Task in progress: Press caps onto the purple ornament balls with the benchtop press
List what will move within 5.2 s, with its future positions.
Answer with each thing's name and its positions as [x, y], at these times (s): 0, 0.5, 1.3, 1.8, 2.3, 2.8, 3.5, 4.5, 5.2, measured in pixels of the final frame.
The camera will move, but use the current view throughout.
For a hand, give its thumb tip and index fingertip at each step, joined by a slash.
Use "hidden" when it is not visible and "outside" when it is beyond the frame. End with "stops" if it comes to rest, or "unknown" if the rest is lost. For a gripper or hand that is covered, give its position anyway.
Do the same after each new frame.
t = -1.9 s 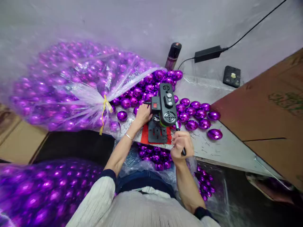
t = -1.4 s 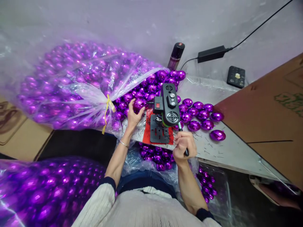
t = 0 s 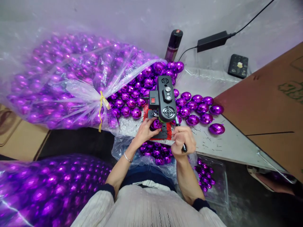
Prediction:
black press lever handle: [184, 146] [183, 147] [177, 147] [173, 145] [184, 146] [182, 146] [185, 146] [178, 147] [176, 146]
purple ornament ball: [156, 125] [159, 125] [158, 125] [159, 125] [160, 138] hidden hidden hidden hidden
purple ornament ball: [136, 113] [136, 113] [136, 113] [136, 113] [136, 113] [137, 111] [151, 123] [159, 125] [159, 125]
left hand: [161, 130]/[158, 120] [164, 130]/[159, 120] [164, 131]/[159, 120] [164, 130]/[159, 120] [162, 150]/[159, 133] [140, 115]/[140, 106] [155, 126]/[151, 118] [162, 131]/[158, 119] [163, 131]/[159, 119]
right hand: [177, 134]/[171, 140] [177, 136]/[171, 140] [174, 141]/[168, 142] [171, 140]/[166, 142] [178, 132]/[171, 139] [176, 134]/[170, 140] [178, 134]/[172, 140] [174, 140]/[167, 141] [173, 140]/[167, 141]

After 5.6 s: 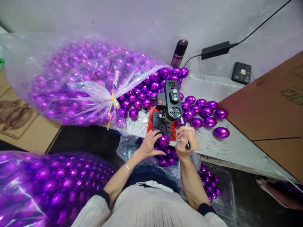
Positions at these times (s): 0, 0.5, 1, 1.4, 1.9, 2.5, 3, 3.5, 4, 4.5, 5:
black press lever handle: [187, 144] [185, 144] [194, 140] [193, 142] [184, 145] [182, 146] [190, 143] [188, 144] stops
purple ornament ball: [134, 114] [136, 112] [153, 120] [162, 124] [164, 125] [165, 125] [164, 126] hidden hidden hidden hidden
purple ornament ball: [138, 105] [138, 105] [138, 105] [138, 105] [138, 105] [138, 105] [138, 105] [138, 105] [139, 105] [154, 121] [161, 125]
left hand: [165, 153]/[162, 134] [140, 114]/[135, 108] [153, 120]/[151, 117] [165, 130]/[160, 120] [166, 132]/[162, 120] [167, 133]/[162, 121] [167, 132]/[162, 120] [143, 111]/[136, 103] [140, 109]/[140, 102] [157, 123]/[153, 116] [164, 130]/[160, 119]
right hand: [182, 133]/[176, 138] [181, 134]/[175, 139] [188, 126]/[180, 135] [186, 128]/[179, 136] [181, 136]/[174, 140] [178, 140]/[172, 140] [183, 130]/[176, 136] [182, 132]/[176, 138] stops

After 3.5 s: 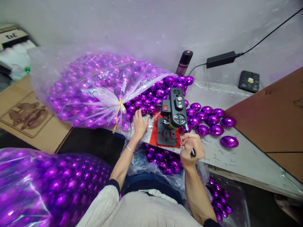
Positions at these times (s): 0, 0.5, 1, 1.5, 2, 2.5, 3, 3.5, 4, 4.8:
black press lever handle: [193, 152] [192, 153] [192, 152] [191, 153] [195, 152] [200, 149] [198, 150] [196, 151] [188, 153] [195, 151]
purple ornament ball: [143, 110] [144, 111] [158, 127] [166, 131] [163, 129] [162, 128] [164, 131] [168, 132] stops
left hand: [148, 117]/[142, 108] [145, 114]/[146, 108] [161, 129]/[158, 121] [168, 137]/[164, 125] [165, 135]/[161, 124] [163, 134]/[161, 124] [166, 137]/[163, 126] [170, 139]/[167, 126] stops
right hand: [187, 140]/[180, 146] [186, 140]/[180, 145] [186, 141]/[180, 146] [186, 141]/[180, 145] [188, 139]/[181, 144] [191, 134]/[184, 142] [189, 136]/[184, 143] [188, 138]/[182, 144] [184, 146]/[177, 147] [189, 139]/[181, 145]

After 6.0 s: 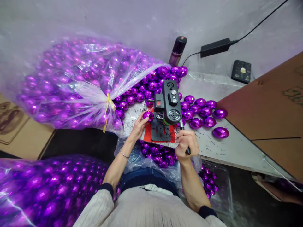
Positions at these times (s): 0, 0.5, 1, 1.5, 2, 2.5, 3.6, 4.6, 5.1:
black press lever handle: [187, 149] [194, 148] [191, 149] [183, 150] [182, 149] [194, 146] [188, 149] [194, 147] [192, 149]
purple ornament ball: [148, 117] [159, 124] [162, 127] [163, 127] [163, 128] [162, 129] hidden hidden hidden
purple ornament ball: [150, 103] [150, 103] [150, 103] [150, 103] [150, 103] [150, 103] [149, 103] [160, 126] [163, 127]
left hand: [149, 117]/[147, 112] [163, 129]/[157, 120] [165, 134]/[161, 122] [165, 134]/[162, 122] [165, 134]/[162, 122] [164, 136]/[160, 124] [152, 98]/[150, 100] [164, 132]/[159, 120] [165, 133]/[161, 122]
right hand: [181, 138]/[175, 143] [185, 134]/[178, 140] [183, 136]/[177, 141] [178, 142]/[172, 143] [180, 143]/[172, 143] [185, 134]/[178, 141] [183, 137]/[176, 143] [187, 133]/[180, 141] [184, 134]/[178, 142]

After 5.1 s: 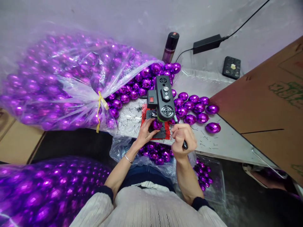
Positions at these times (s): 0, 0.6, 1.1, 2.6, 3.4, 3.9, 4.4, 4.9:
black press lever handle: [184, 144] [180, 146] [175, 146] [181, 145] [181, 145] [188, 142] [186, 144] [176, 146]
purple ornament ball: hidden hidden hidden hidden hidden [151, 122] [157, 125] [157, 125]
left hand: [159, 131]/[156, 119] [161, 130]/[157, 120] [161, 130]/[157, 120] [122, 104]/[118, 100] unknown
right hand: [177, 131]/[171, 138] [173, 135]/[167, 140] [172, 140]/[166, 140] [175, 134]/[169, 140] [175, 134]/[169, 140] [181, 127]/[174, 136] [178, 130]/[171, 137] [173, 138]/[166, 139]

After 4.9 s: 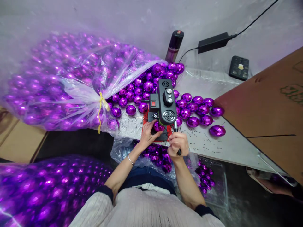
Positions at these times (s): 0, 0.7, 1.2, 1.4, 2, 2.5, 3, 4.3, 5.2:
black press lever handle: [178, 150] [177, 150] [190, 149] [185, 151] [183, 150] [188, 149] [189, 149] [179, 150] [176, 149]
purple ornament ball: [159, 127] [159, 127] [158, 129] [155, 146] hidden hidden hidden hidden hidden
purple ornament ball: [131, 110] [131, 110] [131, 110] [131, 110] [132, 109] [140, 122] [155, 125] [159, 127] [159, 127]
left hand: [162, 131]/[157, 121] [162, 131]/[157, 121] [161, 138]/[156, 124] [157, 154]/[156, 142] [136, 113]/[133, 103] [140, 120]/[141, 120] [158, 130]/[152, 120] [162, 133]/[157, 121] [162, 131]/[157, 120]
right hand: [175, 142]/[168, 143] [174, 144]/[167, 144] [182, 134]/[174, 142] [180, 137]/[172, 143] [178, 138]/[171, 143] [181, 135]/[172, 142] [182, 133]/[174, 142] [175, 142]/[168, 144] [174, 142]/[167, 144]

